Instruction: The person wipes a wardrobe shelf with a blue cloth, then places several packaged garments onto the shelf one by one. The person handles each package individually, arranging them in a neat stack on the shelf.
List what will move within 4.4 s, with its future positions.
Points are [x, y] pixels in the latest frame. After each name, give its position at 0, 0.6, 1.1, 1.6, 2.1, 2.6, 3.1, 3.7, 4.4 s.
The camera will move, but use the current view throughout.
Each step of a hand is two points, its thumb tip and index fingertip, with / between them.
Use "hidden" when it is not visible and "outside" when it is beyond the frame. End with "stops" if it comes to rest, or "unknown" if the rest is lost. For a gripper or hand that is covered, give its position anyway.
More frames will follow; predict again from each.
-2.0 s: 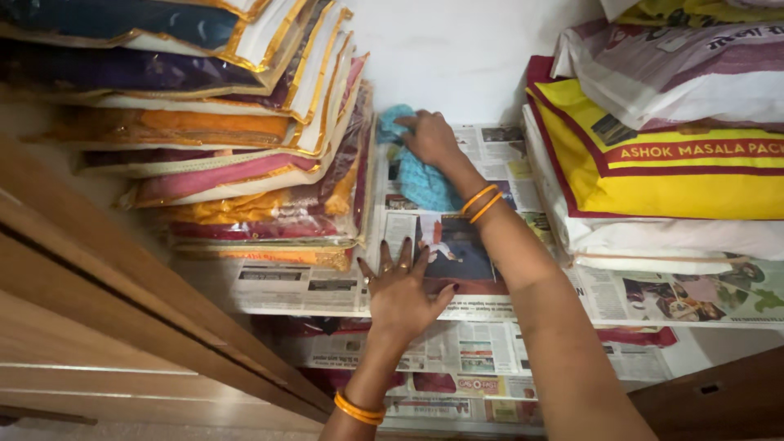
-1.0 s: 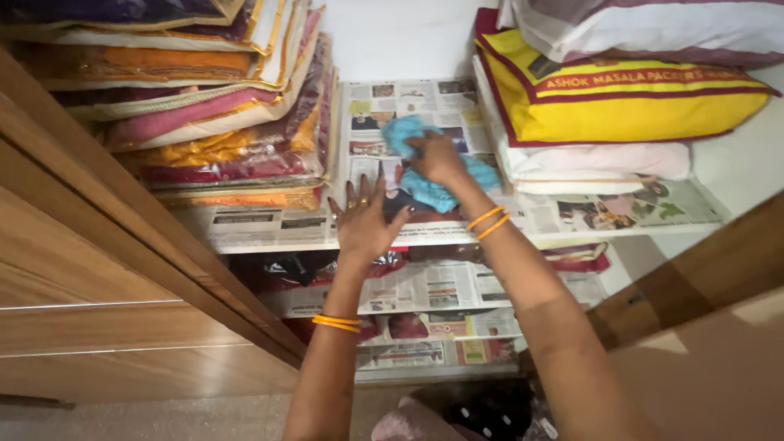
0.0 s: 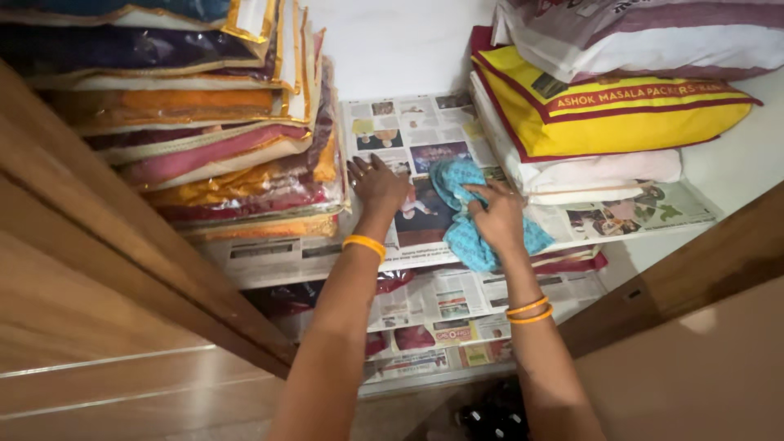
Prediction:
blue cloth: [475, 214] [492, 224] [494, 219] [489, 209] [483, 200] [457, 170] [446, 145] [402, 150] [421, 204]
left hand: [408, 177]/[370, 154] [416, 135]/[388, 117] [419, 124]/[391, 109] [450, 142]/[444, 106] [421, 222]/[408, 186] [425, 236]/[408, 201] [425, 245]/[406, 213] [423, 243]/[403, 213] [423, 249]/[411, 223]
right hand: [473, 203]/[466, 184] [490, 216]/[486, 197] [496, 212]/[489, 194] [487, 199]/[482, 182] [468, 192]/[467, 168] [453, 159]/[458, 136] [437, 134]/[448, 119] [396, 141]/[389, 126] [410, 214]/[399, 186]

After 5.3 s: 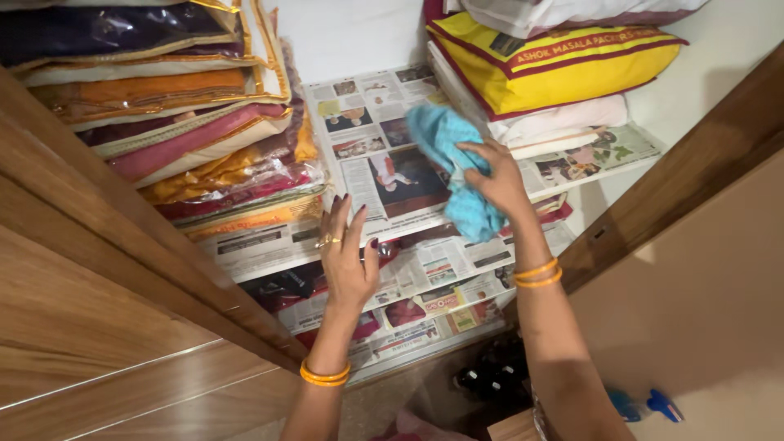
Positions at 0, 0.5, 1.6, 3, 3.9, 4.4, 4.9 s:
blue cloth: [457, 169] [439, 233] [586, 160] [305, 219] outside outside outside
left hand: [370, 245]/[364, 210] [404, 229]/[391, 193] [455, 208]/[433, 181] [303, 275]/[276, 255] outside outside outside
right hand: [463, 182]/[458, 153] [444, 232]/[425, 214] [596, 162]/[598, 142] [319, 252]/[294, 237] outside outside outside

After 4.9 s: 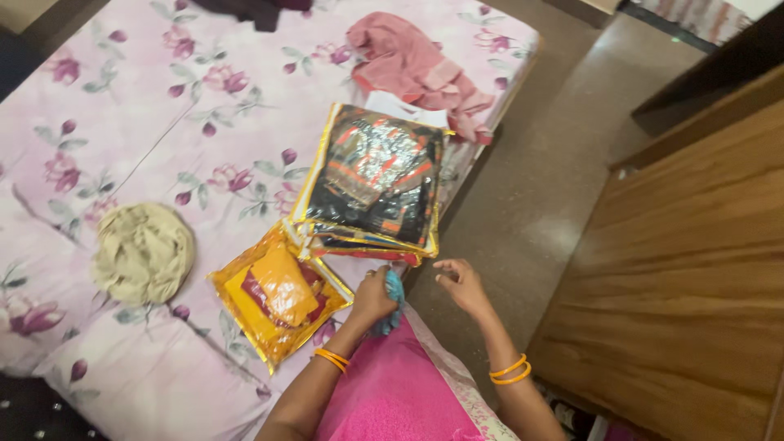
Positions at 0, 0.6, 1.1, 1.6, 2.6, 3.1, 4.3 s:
blue cloth: [391, 300] [360, 274] stops
packaged black and orange garment: [374, 175] [374, 175] [379, 176] [379, 178] [221, 259] [154, 305] [248, 290]
packaged turquoise garment with gold border: hidden hidden hidden hidden [362, 178] [362, 178] [384, 177]
left hand: [392, 300]/[386, 267] [304, 252]/[285, 251] [323, 193]/[301, 185] [338, 200]/[333, 203] [182, 279]/[174, 273] [134, 313]/[117, 312] [328, 209]/[318, 206]
right hand: [440, 279]/[439, 266] [436, 240]/[437, 223] [425, 219]/[442, 203] [420, 213]/[422, 207] [305, 238]/[302, 235] [329, 245]/[321, 234] [430, 206]/[436, 203]

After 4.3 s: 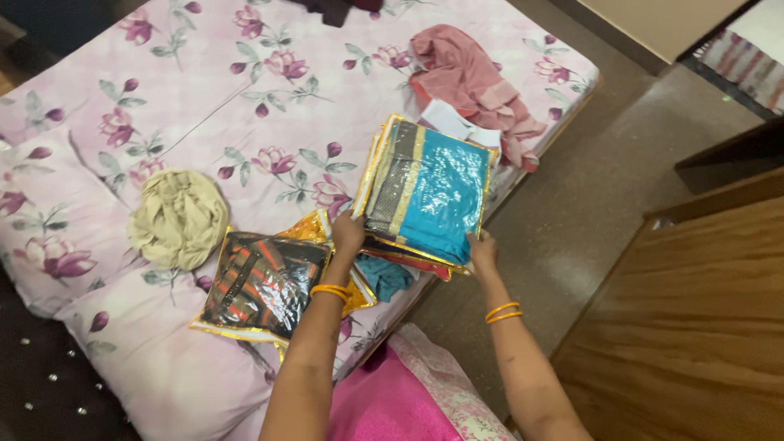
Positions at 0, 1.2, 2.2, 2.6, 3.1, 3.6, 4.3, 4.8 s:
packaged turquoise garment with gold border: [429, 191] [427, 210] [563, 259] [656, 333] outside outside outside hidden
left hand: [363, 212]/[354, 207] [384, 235]/[378, 211] [491, 260]/[503, 227] [552, 302]/[576, 273] [638, 404]/[675, 391] outside outside outside
right hand: [466, 227]/[472, 224] [459, 238]/[459, 235] [574, 300]/[586, 286] [647, 381]/[663, 367] outside outside outside unknown

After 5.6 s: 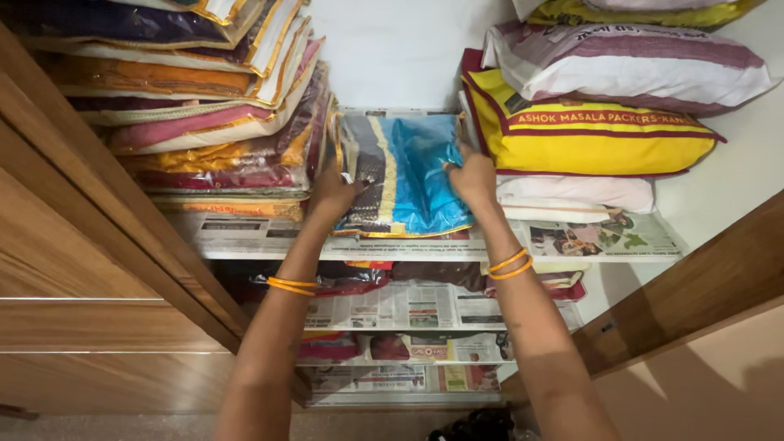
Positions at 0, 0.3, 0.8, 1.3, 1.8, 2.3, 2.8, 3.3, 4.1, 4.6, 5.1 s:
packaged turquoise garment with gold border: [399, 174] [404, 162] [405, 154] [403, 148] [400, 143] [395, 136] [402, 135] [403, 133] [387, 143] [387, 143] hidden
left hand: [364, 187]/[344, 157] [366, 176]/[362, 135] [388, 216]/[396, 181] [387, 199]/[394, 169] [384, 194]/[392, 165] [379, 188]/[386, 156] [376, 223]/[375, 185] [373, 222]/[372, 199] [302, 300]/[290, 265] [206, 412]/[181, 378] outside
right hand: [445, 163]/[456, 139] [446, 171]/[455, 147] [417, 215]/[415, 185] [414, 199]/[411, 172] [411, 194]/[409, 168] [406, 186]/[406, 159] [411, 212]/[410, 180] [413, 186]/[407, 181] [305, 293]/[297, 264] [210, 402]/[186, 366] outside

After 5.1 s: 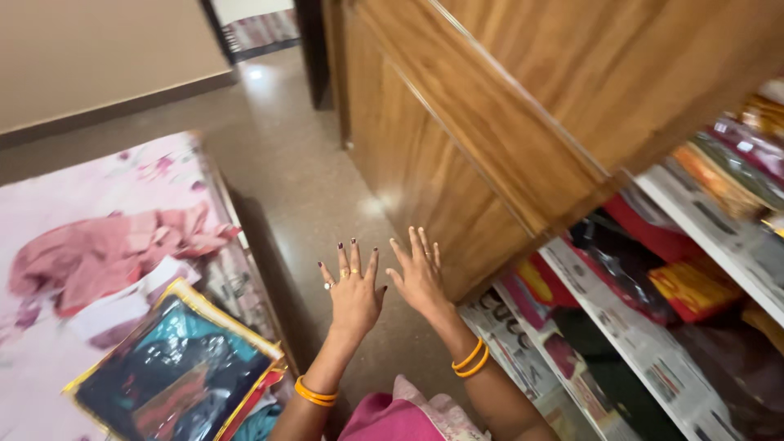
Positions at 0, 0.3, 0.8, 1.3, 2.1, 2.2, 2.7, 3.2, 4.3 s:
packaged navy and teal garment: [175, 374] [175, 374] [175, 374] [178, 369] [176, 370] [177, 370] [174, 369] [184, 330] [359, 253]
left hand: [384, 290]/[374, 251] [324, 309]/[305, 273] [253, 348]/[219, 324] [199, 396]/[155, 403] [178, 413]/[177, 421] [180, 411]/[171, 421] [177, 405]/[156, 408] [175, 363]/[159, 361] [327, 277]/[317, 260]
right hand: [388, 272]/[393, 239] [326, 290]/[323, 259] [270, 323]/[260, 296] [248, 340]/[246, 307] [237, 331]/[242, 332] [238, 332]/[241, 334] [243, 335]/[243, 330] [257, 296]/[258, 292] [421, 270]/[426, 258]

